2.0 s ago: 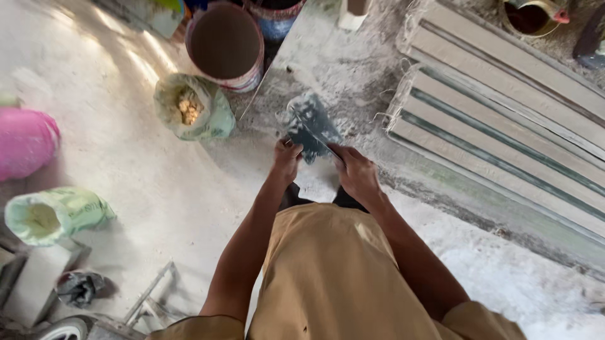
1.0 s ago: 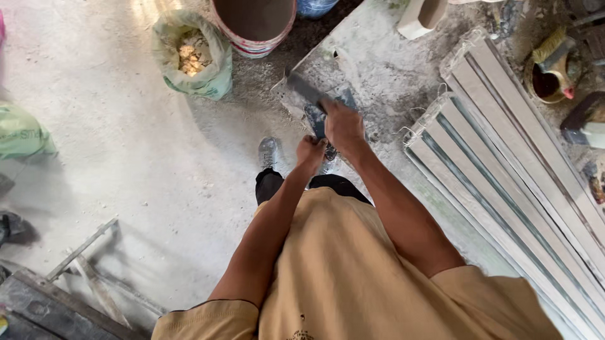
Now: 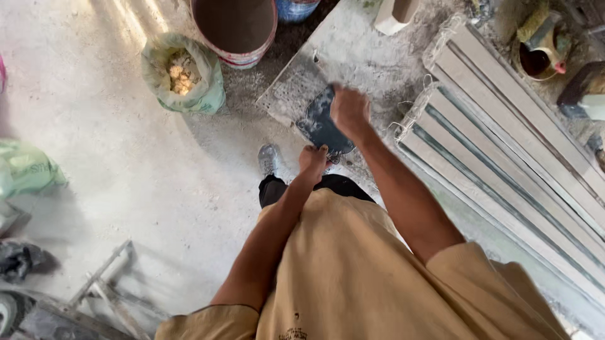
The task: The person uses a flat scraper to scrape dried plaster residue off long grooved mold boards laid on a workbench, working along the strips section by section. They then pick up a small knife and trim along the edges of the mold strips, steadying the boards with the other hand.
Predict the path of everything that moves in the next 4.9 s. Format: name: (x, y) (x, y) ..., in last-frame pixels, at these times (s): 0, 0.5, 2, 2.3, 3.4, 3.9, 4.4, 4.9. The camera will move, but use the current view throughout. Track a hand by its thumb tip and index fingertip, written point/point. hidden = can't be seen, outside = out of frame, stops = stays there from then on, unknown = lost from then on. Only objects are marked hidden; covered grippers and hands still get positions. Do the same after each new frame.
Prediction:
rectangular dark scraper plate: (326, 77) (321, 143) (314, 136) (306, 144) (334, 112) (324, 144) (339, 103) (379, 127)
left hand: (326, 140)/(319, 145) (323, 136)/(324, 140) (316, 138)/(306, 136) (322, 133)/(312, 136) (318, 135)/(317, 142) (319, 138)/(314, 142) (320, 136)/(306, 138) (322, 131)/(353, 106)
right hand: (325, 113)/(328, 112) (346, 128)/(342, 113) (332, 154)/(328, 143) (322, 144)/(320, 133) (337, 148)/(339, 138) (342, 142)/(343, 139) (351, 124)/(351, 120) (376, 149)/(378, 147)

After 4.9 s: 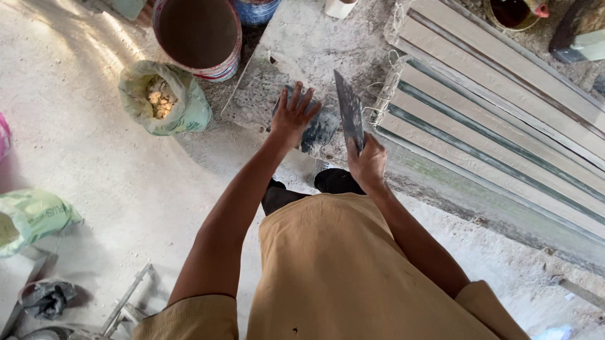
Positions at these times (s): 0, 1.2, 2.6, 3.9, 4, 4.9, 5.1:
notched dark scraper plate: (308, 123) (290, 131) (252, 141) (191, 213) (192, 207) (177, 226) (177, 207)
rectangular dark scraper plate: (350, 111) (312, 111) (337, 169) (276, 44) (286, 53) outside (257, 29)
left hand: (298, 126)/(323, 95) (290, 139)/(286, 144) (252, 157)/(258, 160) (203, 228)/(210, 222) (204, 222)/(211, 217) (191, 236)/(197, 229) (194, 222)/(200, 215)
right hand: (350, 135)/(354, 133) (317, 140)/(319, 135) (352, 180)/(342, 164) (271, 50)/(304, 38) (283, 62)/(314, 47) outside (245, 27)/(257, 32)

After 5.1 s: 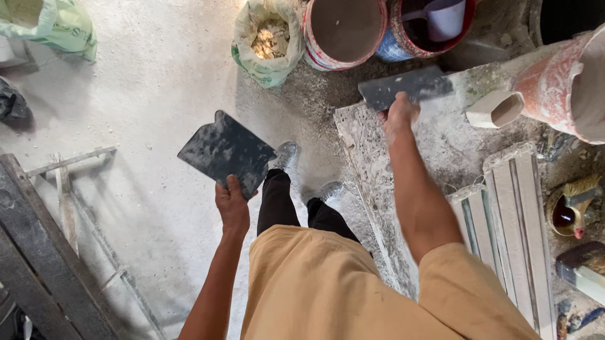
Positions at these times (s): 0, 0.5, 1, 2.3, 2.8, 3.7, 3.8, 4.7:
notched dark scraper plate: (226, 154) (244, 147) (231, 152) (253, 142) (351, 153) (419, 226) (431, 235) (482, 275)
rectangular dark scraper plate: (406, 88) (413, 59) (384, 146) (405, 134) (411, 199) outside outside (565, 296)
left hand: (230, 177)/(236, 175) (244, 167)/(250, 165) (235, 173)/(242, 171) (253, 163)/(257, 168) (320, 148)/(319, 162) (396, 215)/(387, 211) (407, 226)/(399, 223) (463, 278)/(452, 275)
right hand: (401, 81)/(401, 88) (396, 99)/(404, 97) (407, 154)/(405, 152) (396, 140)/(403, 143) (396, 206)/(407, 206) outside outside (461, 294)/(453, 281)

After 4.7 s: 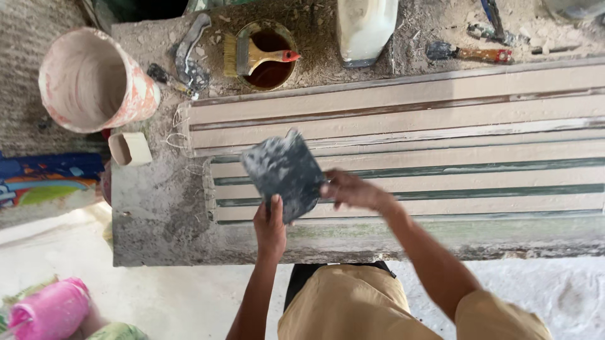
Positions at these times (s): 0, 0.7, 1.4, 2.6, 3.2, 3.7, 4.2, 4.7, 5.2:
notched dark scraper plate: (284, 175) (325, 35) hidden (330, 59) stops
long green-striped plaster mold: (454, 181) (454, 181) (454, 181) (448, 194) (405, 220) (413, 219) (420, 222) (461, 230) (459, 222)
left hand: (275, 199)/(282, 201) (242, 287)/(241, 284) (267, 219)/(275, 225) (247, 222)/(261, 214) (213, 240)/(226, 239) (222, 247)/(239, 242) (239, 255)/(254, 246) (248, 260)/(253, 252) (219, 282)/(220, 292)
right hand: (327, 189)/(329, 181) (322, 42)/(336, 39) (442, 219)/(439, 221) (481, 216)/(471, 223) (416, 244)/(408, 243) (437, 249)/(430, 250) (466, 254)/(458, 250) (469, 246)/(463, 247) (496, 273)/(480, 275)

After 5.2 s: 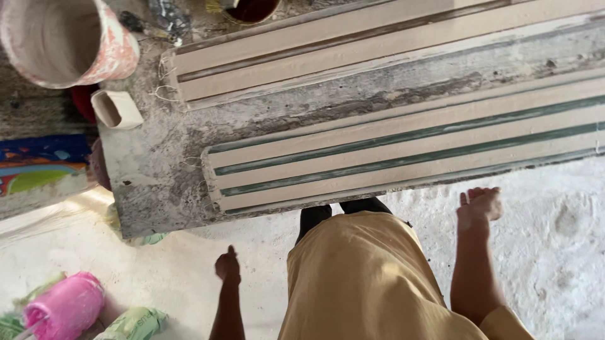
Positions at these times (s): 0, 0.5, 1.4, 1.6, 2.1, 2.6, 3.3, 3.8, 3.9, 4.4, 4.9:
long brown-striped plaster mold: (406, 30) (406, 30) (465, 43) (453, 54) (436, 61) (455, 60) (488, 15) stops
small knife with red-orange handle: outside outside outside outside outside outside outside outside outside (448, 89) (441, 173)
left hand: (232, 238)/(234, 248) (234, 135)/(229, 133) (214, 114)/(228, 107) (232, 118)/(246, 112) (242, 116)/(253, 110) (243, 109)/(255, 103) (223, 172)/(226, 175) (258, 284)/(255, 289) (260, 276)/(267, 284) (289, 252)/(284, 253) (354, 315)/(354, 315)
right hand: (503, 184)/(487, 188) (471, 42)/(464, 48) (443, 76)/(428, 79) (468, 76)/(452, 80) (470, 77)/(455, 83) (475, 63)/(459, 64) outside outside outside (438, 97)/(439, 87) (431, 185)/(445, 160)

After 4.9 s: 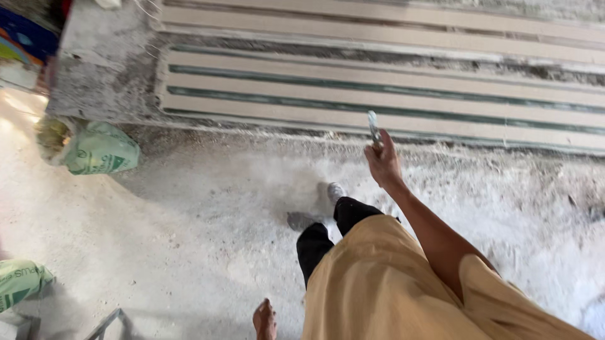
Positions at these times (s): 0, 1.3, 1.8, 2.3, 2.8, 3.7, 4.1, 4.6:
small knife with red-orange handle: (376, 138) outside outside outside outside outside outside outside
left hand: (267, 292)/(268, 296) (581, 198)/(568, 182) outside outside outside outside outside outside
right hand: (367, 149)/(383, 131) outside outside outside outside outside outside outside

